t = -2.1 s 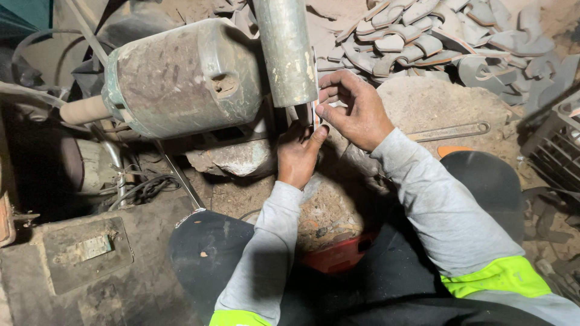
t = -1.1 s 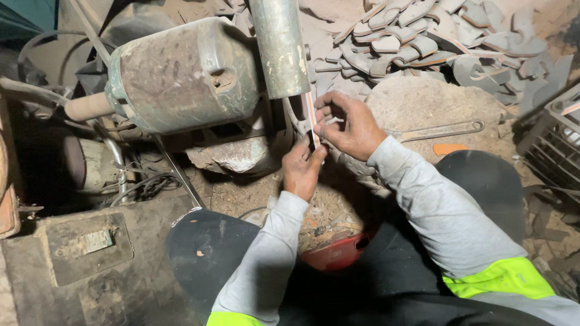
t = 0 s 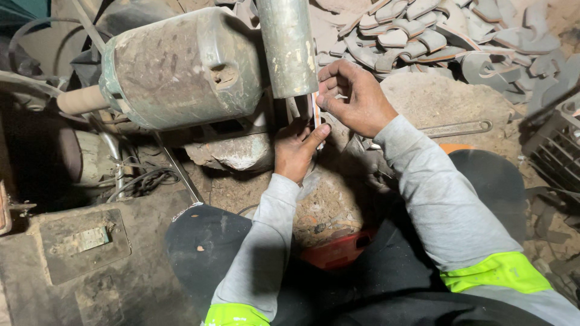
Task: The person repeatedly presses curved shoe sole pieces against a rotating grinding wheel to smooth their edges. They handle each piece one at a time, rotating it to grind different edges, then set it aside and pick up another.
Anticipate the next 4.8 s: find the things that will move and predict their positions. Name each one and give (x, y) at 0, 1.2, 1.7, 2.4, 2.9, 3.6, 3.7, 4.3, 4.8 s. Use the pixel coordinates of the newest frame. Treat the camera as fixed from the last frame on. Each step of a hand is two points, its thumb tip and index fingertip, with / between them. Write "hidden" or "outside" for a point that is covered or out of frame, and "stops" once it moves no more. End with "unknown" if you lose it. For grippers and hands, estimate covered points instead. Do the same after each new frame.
curved grey sole piece with orange stripe: (315, 109) (318, 109) (330, 126) (344, 120) (320, 98) (316, 111) (318, 116) (330, 110) (328, 104)
left hand: (327, 129)/(321, 115) (330, 150)/(317, 123) (318, 155)/(305, 133) (339, 157)/(321, 130) (328, 135)/(319, 116) (324, 140)/(318, 121) (329, 151)/(318, 128) (333, 148)/(335, 129) (335, 145)/(324, 117)
right hand: (320, 101)/(321, 81) (322, 120)/(326, 101) (344, 138)/(331, 116) (353, 112)/(348, 88) (324, 112)/(325, 92) (320, 113)/(322, 95) (325, 129)/(329, 114) (340, 109)/(346, 79) (333, 114)/(332, 88)

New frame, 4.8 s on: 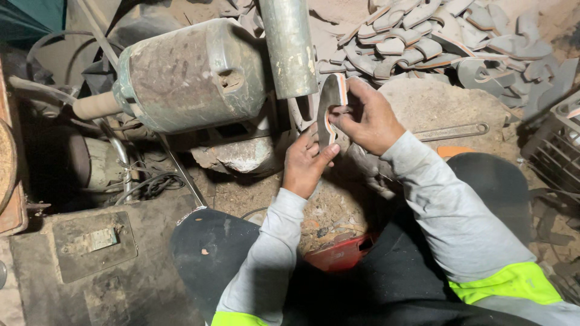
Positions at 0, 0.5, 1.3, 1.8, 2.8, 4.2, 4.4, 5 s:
curved grey sole piece with orange stripe: (328, 109) (318, 119) (318, 117) (327, 109) (327, 133) (321, 125) (328, 135) (323, 114)
left hand: (336, 148)/(325, 121) (324, 142)/(329, 125) (325, 143)/(327, 123) (330, 147)/(322, 123) (332, 166)/(323, 144) (328, 155)/(333, 144) (335, 169)/(327, 149) (327, 144)/(328, 123)
right hand: (333, 117)/(332, 93) (321, 112)/(324, 98) (322, 111)/(324, 94) (329, 119)/(329, 92) (327, 143)/(330, 124) (325, 127)/(328, 117) (329, 143)/(327, 131) (324, 112)/(326, 98)

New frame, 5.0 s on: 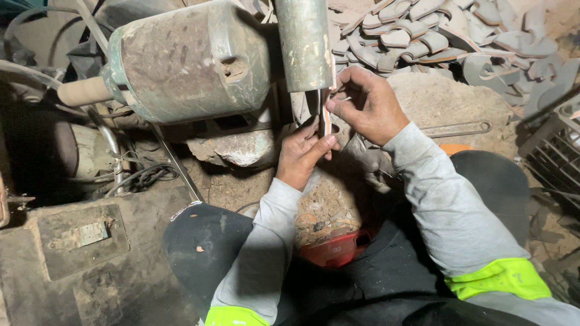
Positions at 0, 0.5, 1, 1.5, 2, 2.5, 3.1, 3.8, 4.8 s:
curved grey sole piece with orange stripe: (327, 107) (323, 114) (318, 140) (334, 135) (332, 95) (325, 109) (324, 147) (174, 240) hidden
left hand: (331, 139)/(331, 117) (326, 143)/(331, 125) (296, 166)/(285, 142) (330, 173)/(308, 140) (336, 139)/(333, 113) (331, 137)/(335, 123) (325, 177)/(313, 151) (187, 261)/(148, 255) (301, 197)/(296, 186)
right hand: (329, 106)/(332, 91) (330, 111)/(334, 97) (349, 164)/(336, 144) (362, 154)/(352, 124) (334, 108)/(337, 95) (329, 104)/(332, 91) (329, 157)/(322, 137) (340, 163)/(338, 148) (325, 154)/(330, 146)

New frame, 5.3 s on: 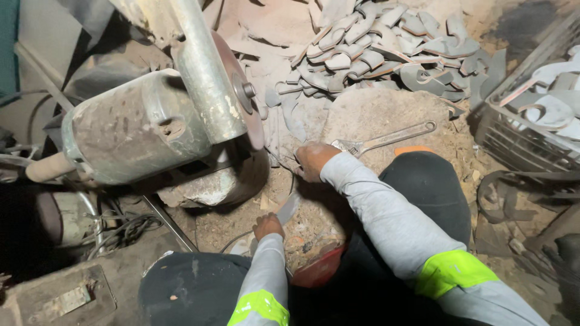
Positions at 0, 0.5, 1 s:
curved grey sole piece with orange stripe: (288, 209) (313, 189) (302, 180)
left hand: (275, 218)/(272, 211) (306, 188)/(309, 187) (297, 198)/(305, 194)
right hand: (296, 173)/(305, 162) (306, 139)/(320, 131) (306, 125)/(297, 141)

